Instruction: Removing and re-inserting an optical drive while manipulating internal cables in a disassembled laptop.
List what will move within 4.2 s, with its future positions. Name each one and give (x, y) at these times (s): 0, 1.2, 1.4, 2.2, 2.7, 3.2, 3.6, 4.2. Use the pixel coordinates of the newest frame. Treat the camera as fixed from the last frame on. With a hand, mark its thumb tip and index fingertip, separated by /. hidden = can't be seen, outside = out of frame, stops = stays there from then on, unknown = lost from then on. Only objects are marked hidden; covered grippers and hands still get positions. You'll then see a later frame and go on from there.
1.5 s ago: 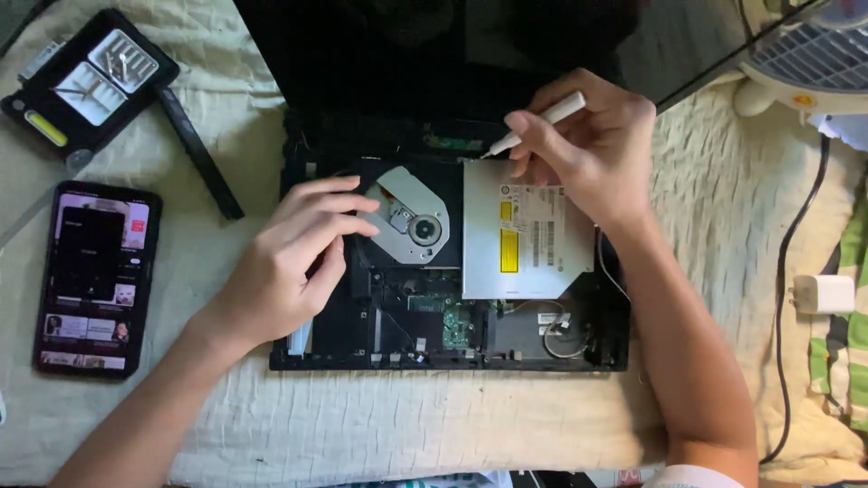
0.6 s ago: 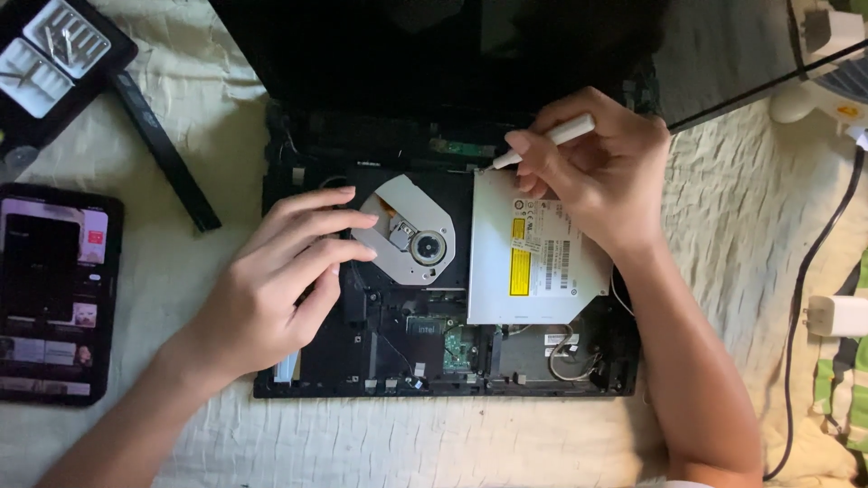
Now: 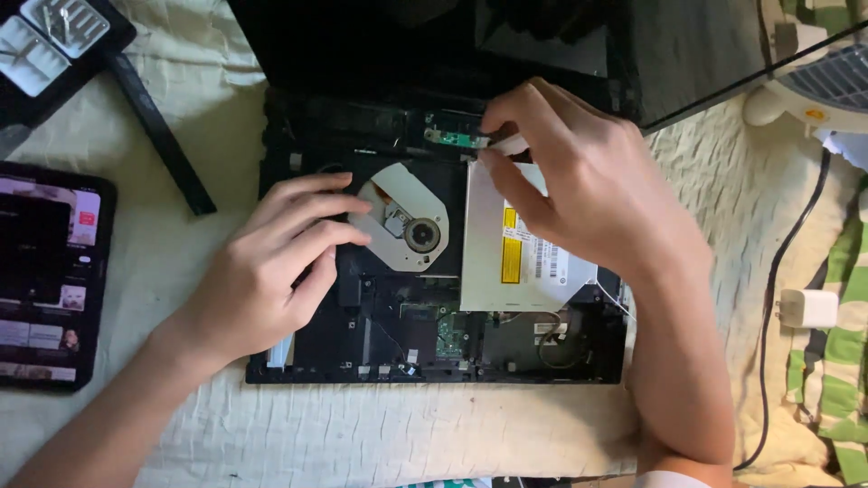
small white screwdriver: (510, 144) (514, 143) (491, 148) (507, 142) (516, 138) (519, 129) (519, 154) hidden
left hand: (336, 238)/(361, 245) (331, 236)/(360, 243) (333, 235)/(358, 243) (331, 234)/(359, 242) (339, 244)/(383, 230) (520, 160)/(523, 161) (510, 167)/(515, 170) (507, 156)/(509, 167)
right hand: (488, 149)/(497, 128) (477, 129)/(491, 113) (474, 140)/(479, 130) (450, 136)/(530, 139) (503, 124)/(553, 166) (505, 130)/(545, 161) (547, 152)/(538, 145) (521, 161)/(517, 161)

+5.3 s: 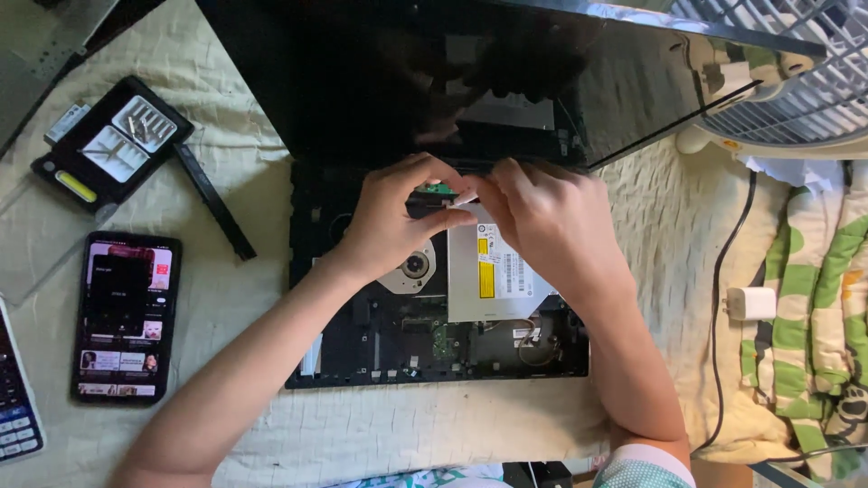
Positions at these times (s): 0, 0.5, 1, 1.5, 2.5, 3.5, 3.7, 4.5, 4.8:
left hand: (472, 214)/(467, 188) (464, 200)/(471, 205) (457, 199)/(472, 199) (458, 199)/(474, 198) (459, 200)/(473, 191) (466, 210)/(468, 209) (461, 201)/(468, 204) stops
right hand: (485, 183)/(500, 190) (470, 205)/(469, 204) (480, 190)/(477, 195) (478, 191)/(479, 198) (483, 194)/(480, 199) (475, 192)/(477, 194) (462, 193)/(473, 198) (465, 191)/(464, 202) (465, 190)/(471, 205)

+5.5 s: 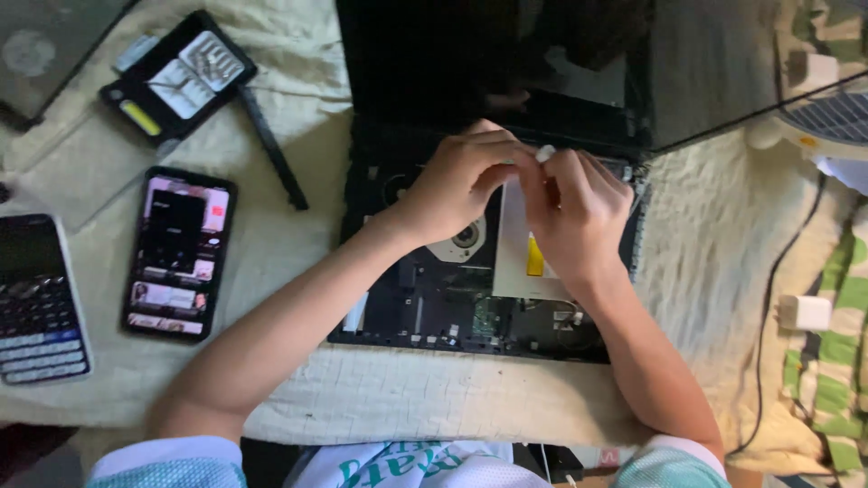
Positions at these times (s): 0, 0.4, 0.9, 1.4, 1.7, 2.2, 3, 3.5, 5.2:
small white screwdriver: (540, 156) (538, 165) (539, 174) (540, 176) (525, 169) (516, 158) stops
left hand: (523, 168)/(530, 178) (525, 163)/(545, 168) (532, 175)/(548, 168) (538, 186)/(553, 163) (537, 176)/(538, 178) (532, 172)/(541, 180) (531, 178)/(531, 181) stops
right hand: (525, 156)/(547, 185) (547, 169)/(569, 136) (590, 179)/(599, 150) (575, 167)/(560, 172) (528, 188)/(534, 171) (523, 330)/(533, 348) (473, 486)/(479, 454) (505, 477)/(458, 468) (455, 483)/(451, 474)

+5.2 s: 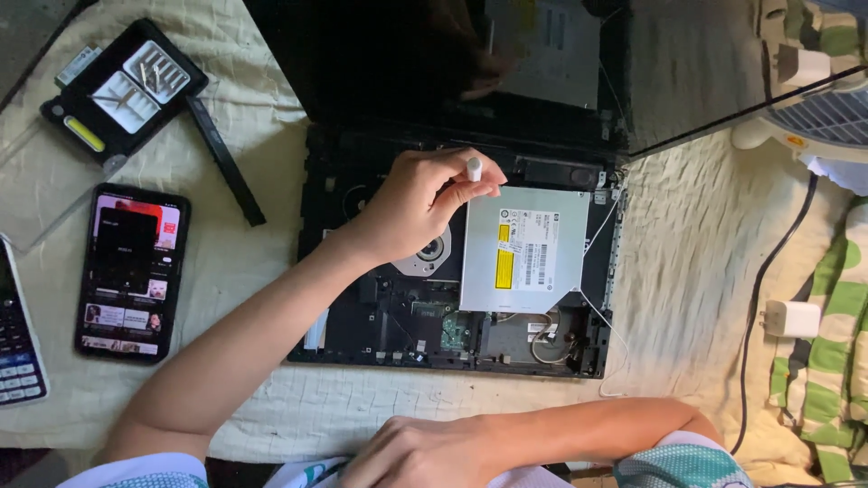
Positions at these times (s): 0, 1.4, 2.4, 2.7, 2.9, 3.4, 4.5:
right hand: outside outside/(413, 476) (379, 482)/(387, 466) (386, 461)/(340, 440) (373, 440)/(390, 428) (376, 481)/(383, 475) (364, 457)/(383, 461)

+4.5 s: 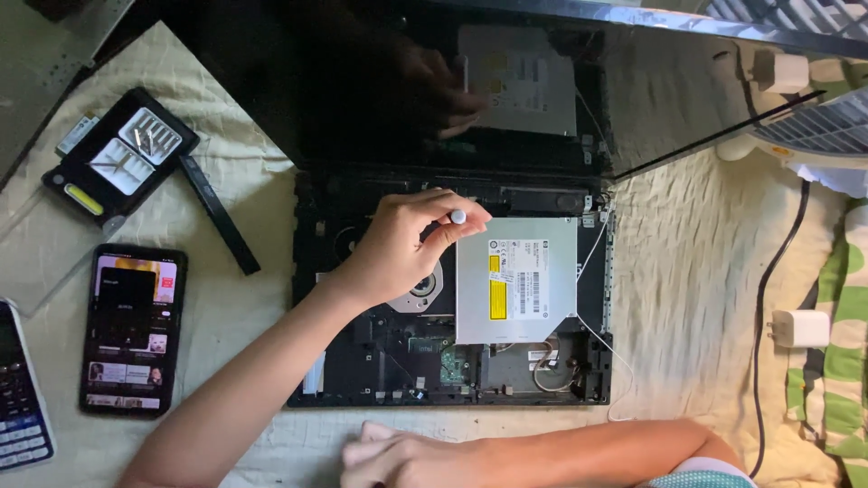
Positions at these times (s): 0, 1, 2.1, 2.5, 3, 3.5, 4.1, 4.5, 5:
small white screwdriver: (457, 217) (460, 223) (460, 214) (465, 221) (467, 214) (471, 230) (594, 223) (627, 206) (614, 205)
left hand: (472, 230)/(478, 229) (472, 236)/(478, 229) (479, 228)/(476, 216) (482, 233)/(489, 232) (480, 233)/(495, 219) (491, 244)/(490, 237) (481, 248)/(490, 231) (477, 250)/(483, 237) (478, 252)/(480, 239)

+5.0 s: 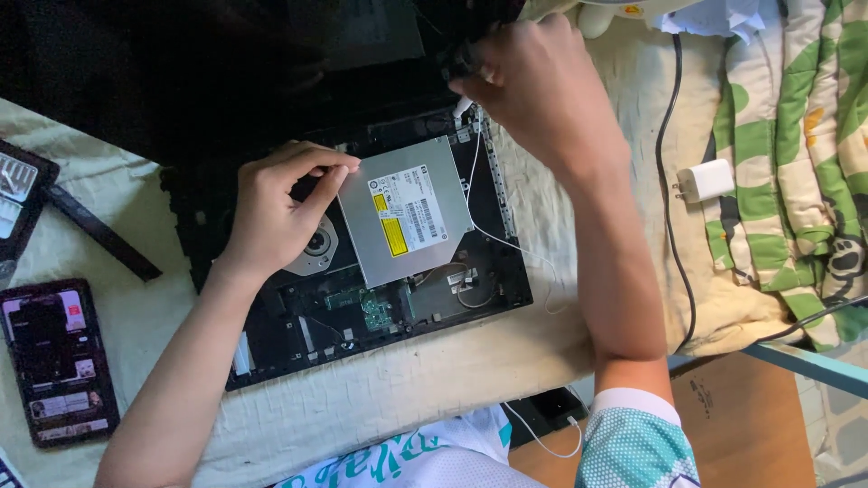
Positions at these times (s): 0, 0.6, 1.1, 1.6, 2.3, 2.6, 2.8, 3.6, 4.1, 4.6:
right hand: (461, 83)/(483, 77) (448, 85)/(473, 77) (465, 93)/(477, 95) (443, 91)/(445, 87) (454, 96)/(446, 85) (463, 98)/(459, 97) (456, 99)/(456, 98) (433, 104)/(450, 94) (474, 116)/(449, 100) (470, 112)/(444, 94)

